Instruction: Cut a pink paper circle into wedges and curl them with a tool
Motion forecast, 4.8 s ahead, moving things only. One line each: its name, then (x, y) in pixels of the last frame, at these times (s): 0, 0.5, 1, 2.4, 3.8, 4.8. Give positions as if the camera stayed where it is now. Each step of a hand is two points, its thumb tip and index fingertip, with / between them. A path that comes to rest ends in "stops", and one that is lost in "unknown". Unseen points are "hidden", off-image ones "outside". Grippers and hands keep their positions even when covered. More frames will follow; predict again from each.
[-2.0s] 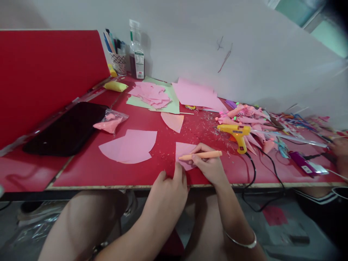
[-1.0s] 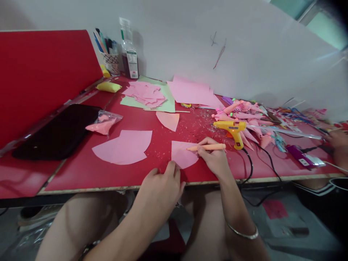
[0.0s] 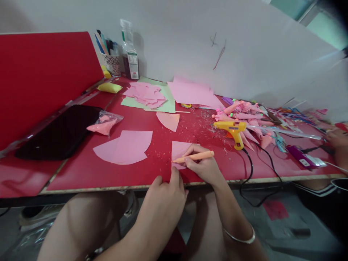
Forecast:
orange marker pen: (194, 157) (207, 150) (211, 150) (209, 152) (197, 155) (210, 149)
pink paper wedge: (183, 154) (183, 154) (183, 154) (183, 154) (181, 146) (182, 146)
left hand: (183, 188)/(179, 175) (182, 188)/(178, 180) (183, 189)/(179, 176) (186, 189)/(179, 177) (178, 187)/(179, 170) (176, 184)/(179, 165)
right hand: (186, 159)/(185, 161) (197, 150)/(199, 153) (201, 149)/(201, 150) (199, 153)/(202, 156) (188, 156)/(188, 159) (201, 148)/(201, 150)

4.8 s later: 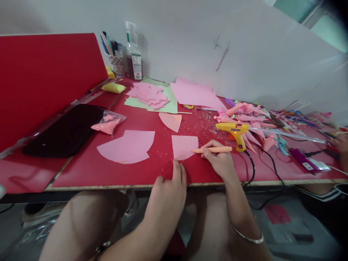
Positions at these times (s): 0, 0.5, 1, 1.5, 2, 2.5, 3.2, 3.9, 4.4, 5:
orange marker pen: (212, 150) (221, 146) (200, 153) (212, 150) (197, 147) (193, 145) (187, 145) (196, 140) (200, 139) (190, 147)
left hand: (178, 184)/(181, 165) (179, 184)/(181, 166) (186, 187)/(186, 167) (186, 185)/(184, 165) (183, 185)/(182, 167) stops
right hand: (203, 149)/(203, 151) (213, 143)/(208, 137) (195, 154)/(191, 148) (204, 146)/(196, 141) (188, 146)/(187, 144) (186, 145)/(187, 145) (183, 145)/(182, 147) (191, 138)/(190, 140) (195, 137)/(193, 136) (188, 142)/(187, 149)

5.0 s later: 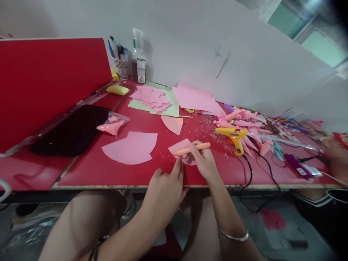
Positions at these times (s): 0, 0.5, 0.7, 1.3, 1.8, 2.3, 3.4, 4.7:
orange marker pen: (192, 149) (193, 148) (196, 146) (203, 143) (205, 145) (196, 150) (202, 146) (203, 148)
left hand: (184, 186)/(182, 165) (184, 186)/(182, 165) (183, 186)/(181, 165) (183, 186)/(182, 164) (183, 186)/(182, 165) (185, 186)/(183, 167) (186, 186)/(185, 167) (187, 186)/(187, 170)
right hand: (191, 145)/(189, 151) (191, 144)/(190, 150) (195, 142)/(193, 148) (201, 139)/(198, 142) (202, 141)/(198, 141) (195, 144)/(193, 154) (200, 141)/(197, 149) (203, 142)/(199, 149)

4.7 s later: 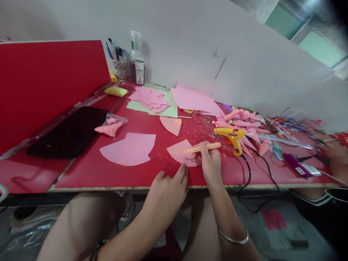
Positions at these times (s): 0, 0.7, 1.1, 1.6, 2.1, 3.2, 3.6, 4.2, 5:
orange marker pen: (201, 149) (195, 154) (200, 152) (211, 147) (202, 154) (208, 149) (210, 146) (201, 152) (196, 157)
right hand: (201, 143)/(197, 150) (192, 149)/(193, 156) (197, 147)/(197, 155) (209, 142)/(207, 145) (200, 148)/(199, 155) (207, 144)/(204, 151) (208, 142)/(205, 144) (199, 147)/(196, 150) (194, 151)/(193, 159)

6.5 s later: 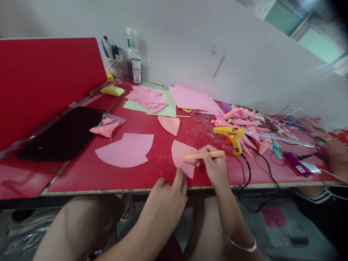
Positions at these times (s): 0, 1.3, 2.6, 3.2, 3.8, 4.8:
orange marker pen: (203, 156) (218, 150) (199, 158) (215, 150) (202, 159) (214, 149)
right hand: (202, 149)/(200, 156) (216, 144)/(212, 149) (196, 152)/(196, 161) (213, 144)/(209, 152) (199, 153)/(201, 162) (213, 143)/(209, 151)

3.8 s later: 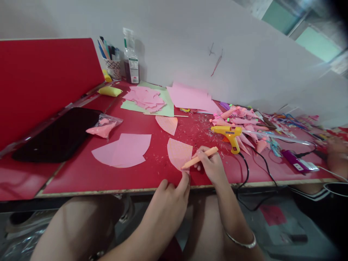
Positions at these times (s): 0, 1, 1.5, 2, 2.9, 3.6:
orange marker pen: (200, 158) (211, 149) (211, 149) (211, 147) (216, 146) (218, 146)
pink paper wedge: (181, 154) (181, 154) (181, 154) (181, 154) (180, 154) (190, 170)
left hand: (182, 196)/(188, 180) (183, 196)/(187, 179) (181, 196)/(187, 179) (183, 196)/(188, 179) (187, 195)/(188, 179) (180, 192)/(185, 169)
right hand: (196, 152)/(198, 162) (210, 142)/(206, 150) (211, 142)/(205, 148) (210, 141)/(206, 146) (211, 141)/(206, 138) (216, 143)/(207, 139)

